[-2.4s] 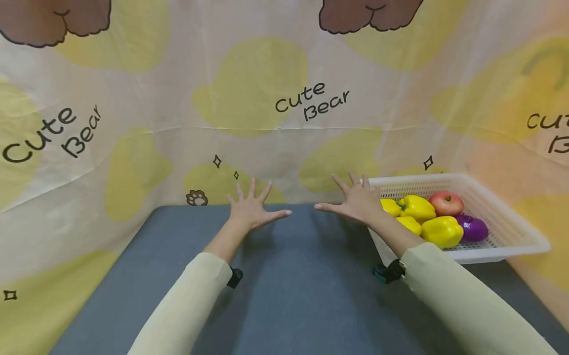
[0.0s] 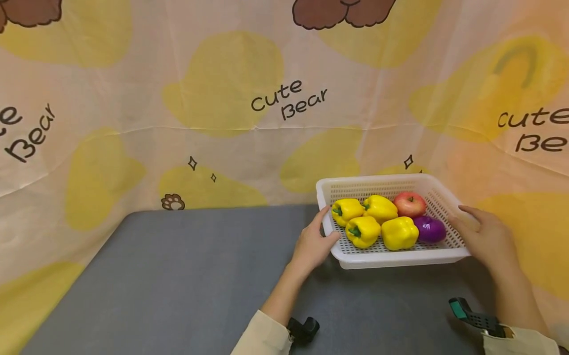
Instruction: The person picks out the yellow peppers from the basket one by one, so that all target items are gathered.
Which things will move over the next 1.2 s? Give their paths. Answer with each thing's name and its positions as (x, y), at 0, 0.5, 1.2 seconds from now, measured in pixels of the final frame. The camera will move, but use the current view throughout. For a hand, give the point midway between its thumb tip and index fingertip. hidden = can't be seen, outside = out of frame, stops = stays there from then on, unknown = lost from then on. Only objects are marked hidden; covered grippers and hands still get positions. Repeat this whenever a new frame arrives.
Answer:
white plastic basket: (395, 220) (361, 219) (309, 217)
yellow bell pepper: (400, 234) (364, 231) (313, 228)
yellow bell pepper: (363, 232) (331, 230) (282, 228)
left hand: (330, 219) (294, 219) (240, 217)
right hand: (455, 212) (417, 214) (373, 217)

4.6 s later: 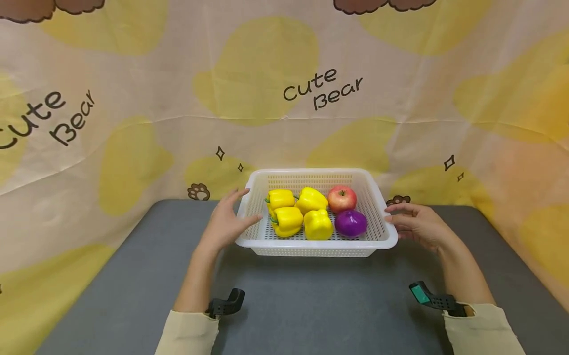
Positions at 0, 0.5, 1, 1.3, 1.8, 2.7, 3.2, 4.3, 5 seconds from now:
yellow bell pepper: (318, 225) (318, 225) (318, 225) (318, 225) (319, 222) (314, 210) (302, 208) (241, 193) (233, 198)
left hand: (252, 203) (298, 199) (326, 209) (327, 217) (324, 218) (314, 205) (297, 200) (230, 192) (227, 196)

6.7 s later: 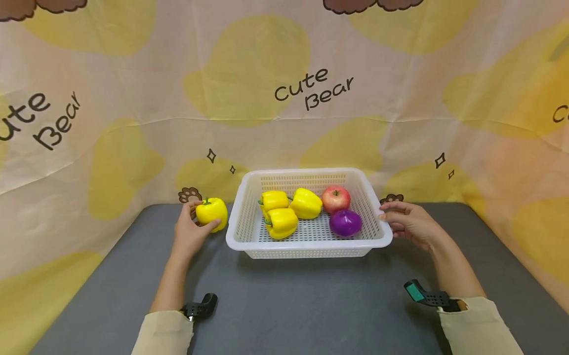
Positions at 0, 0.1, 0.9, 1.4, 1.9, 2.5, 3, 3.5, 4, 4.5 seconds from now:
yellow bell pepper: (212, 214) (212, 214) (218, 204) stops
left hand: (205, 212) (206, 212) (214, 204) (211, 203) (210, 201) (204, 185) (225, 177) (262, 188) (280, 208) (288, 218)

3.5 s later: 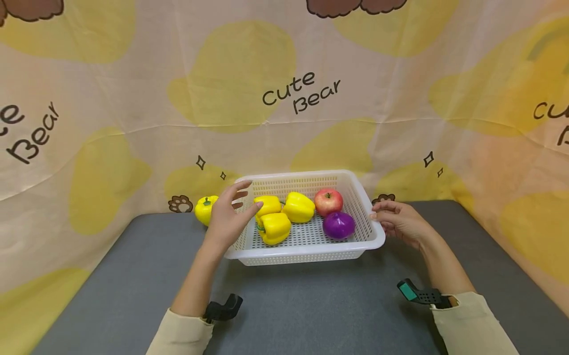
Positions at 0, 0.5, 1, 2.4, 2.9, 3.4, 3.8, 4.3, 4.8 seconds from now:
yellow bell pepper: (275, 229) (275, 229) (276, 228) (274, 227) (274, 229) (275, 228) (275, 231) (274, 219) (267, 208)
left hand: (253, 194) (272, 213) (281, 222) (273, 223) (273, 224) (272, 222) (273, 226) (270, 215) (263, 205)

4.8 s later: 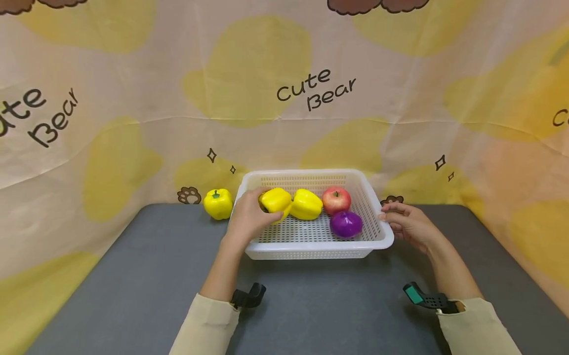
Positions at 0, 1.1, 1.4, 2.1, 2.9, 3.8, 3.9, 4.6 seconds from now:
yellow bell pepper: (276, 204) (243, 183) (232, 180) (224, 182) (214, 190) (213, 201) (213, 203) (217, 214)
left hand: (273, 201) (241, 178) (230, 176) (220, 173) (214, 182) (212, 196) (213, 197) (214, 206)

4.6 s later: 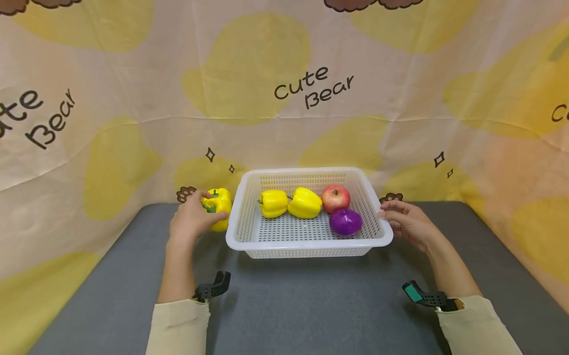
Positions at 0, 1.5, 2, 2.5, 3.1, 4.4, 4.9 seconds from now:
yellow bell pepper: (216, 214) (214, 226) stops
left hand: (213, 206) (216, 214) (217, 218) (216, 214) (217, 215) (250, 191) (268, 193)

